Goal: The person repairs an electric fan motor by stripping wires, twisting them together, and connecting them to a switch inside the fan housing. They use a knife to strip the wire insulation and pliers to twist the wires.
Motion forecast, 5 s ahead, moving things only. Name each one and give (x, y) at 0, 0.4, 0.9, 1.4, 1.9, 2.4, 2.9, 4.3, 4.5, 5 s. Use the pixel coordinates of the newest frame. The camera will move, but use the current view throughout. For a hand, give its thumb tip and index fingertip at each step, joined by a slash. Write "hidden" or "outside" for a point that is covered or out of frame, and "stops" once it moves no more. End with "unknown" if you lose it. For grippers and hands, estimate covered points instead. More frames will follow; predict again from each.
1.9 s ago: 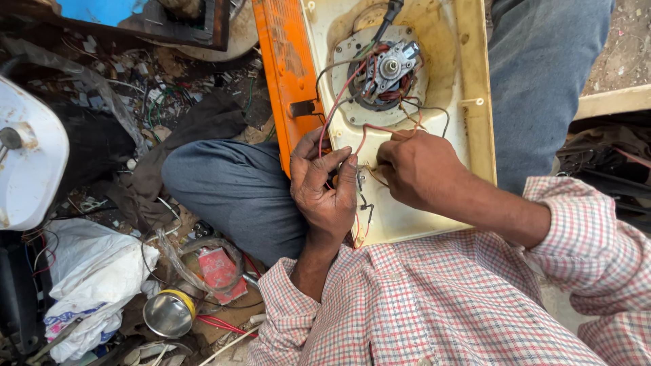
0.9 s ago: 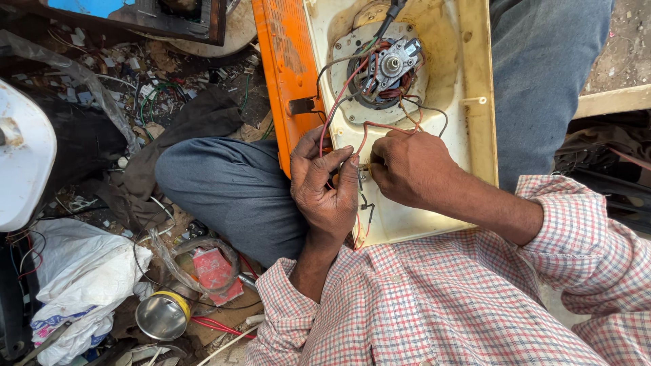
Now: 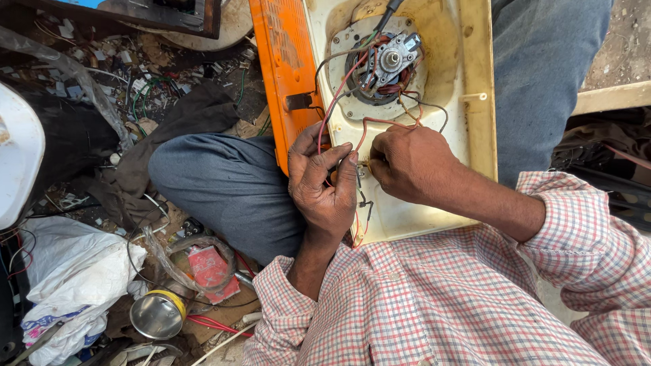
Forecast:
thin red and brown motor wires: (381, 123) (382, 124) (381, 122) (386, 126) (385, 124) (384, 129) (403, 169) (408, 133) (408, 128) (416, 155)
left hand: (356, 157)/(349, 147) (356, 157)/(349, 146) (356, 155)/(349, 146) (355, 154)/(351, 146) (354, 153)/(348, 144) (353, 162)/(346, 152) (395, 213)/(388, 204) (362, 197)/(355, 182) (374, 195)/(372, 181) (376, 152)/(372, 158)
right hand: (374, 165)/(387, 161) (374, 167)/(387, 163) (373, 165)/(384, 162) (371, 169)/(378, 165) (372, 167)/(378, 164) (384, 192)/(383, 169) (407, 223)/(398, 198) (381, 187)/(380, 176) (391, 184)/(388, 176) (415, 197)/(413, 188)

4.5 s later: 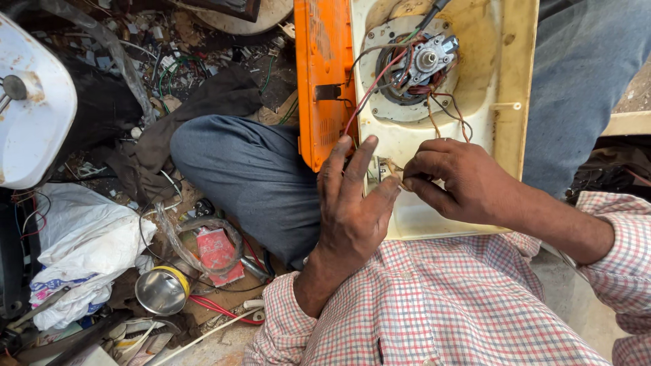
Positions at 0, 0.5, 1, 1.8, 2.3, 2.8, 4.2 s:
cream plastic housing with motor: (437, 107) (439, 108) (443, 107) (444, 108) (439, 108) (441, 110) (462, 98)
thin red and brown motor wires: (437, 132) (444, 160) (430, 150) (417, 132) (414, 128) (433, 124) (444, 167)
left hand: (395, 196)/(395, 181) (403, 153)/(398, 158) (402, 188)/(398, 186) (368, 188)/(359, 163) (375, 188)/(365, 161) (372, 182)/(360, 157) (427, 179)/(419, 137)
right hand: (413, 187)/(411, 179) (438, 202)/(436, 192) (415, 192)/(415, 188) (409, 187)/(400, 174) (404, 181)/(400, 173) (392, 178)/(393, 169) (441, 237)/(431, 187)

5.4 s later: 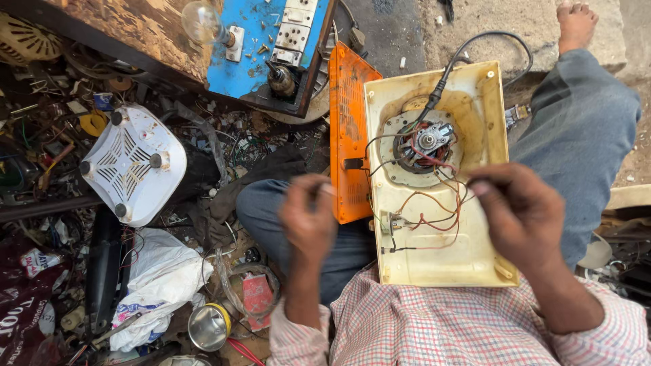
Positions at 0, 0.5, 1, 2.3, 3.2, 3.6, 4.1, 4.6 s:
orange plastic cover panel: (350, 132) (345, 125) (325, 96) (343, 123) stops
thin red and brown motor wires: (442, 201) (433, 202) (442, 207) (410, 208) (431, 212) (441, 210) stops
left hand: (335, 189)/(331, 181) (336, 172)/(328, 153) (309, 199)/(289, 164) (326, 184)/(308, 161) (394, 214)/(383, 213) (394, 212)/(386, 213) (402, 218)/(396, 219) (377, 202)/(384, 179)
right hand: (476, 186)/(471, 176) (469, 182)/(466, 172) (491, 182)/(488, 175) (422, 211)/(410, 184) (449, 202)/(453, 191) (474, 187)/(503, 149) (472, 186)/(506, 148) (445, 209)/(439, 183)

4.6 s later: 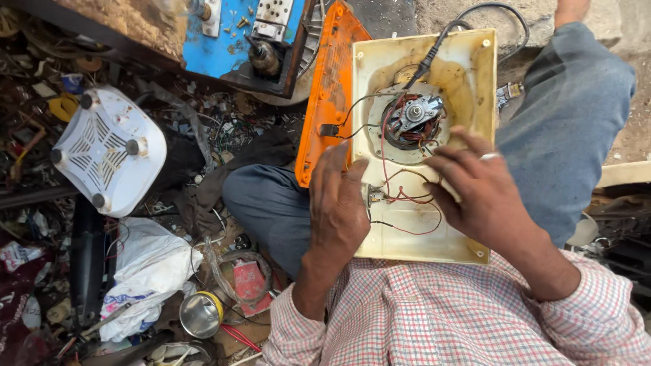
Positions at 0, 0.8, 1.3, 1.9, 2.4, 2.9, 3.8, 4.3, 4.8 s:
cream plastic housing with motor: (422, 147) (422, 148) (423, 155) (420, 149) (423, 147) (431, 153) (424, 147) (428, 153) (434, 130)
thin red and brown motor wires: (407, 188) (407, 188) (407, 188) (407, 188) (407, 188) (415, 189) (427, 190) (421, 187) (426, 164)
left hand: (365, 182)/(373, 158) (386, 193)/(376, 194) (392, 191)/(384, 182) (399, 187)/(389, 183) (398, 185)/(397, 176) (398, 204)/(409, 170) (390, 205)/(380, 203) (383, 203)/(386, 201) unknown
right hand: (435, 187)/(428, 161) (450, 179)/(455, 164) (455, 166)/(459, 141) (453, 161)/(454, 135) (463, 158)/(456, 130) (435, 186)/(444, 161) (434, 202)/(437, 188) (434, 190)/(434, 176) (453, 171)/(463, 168)

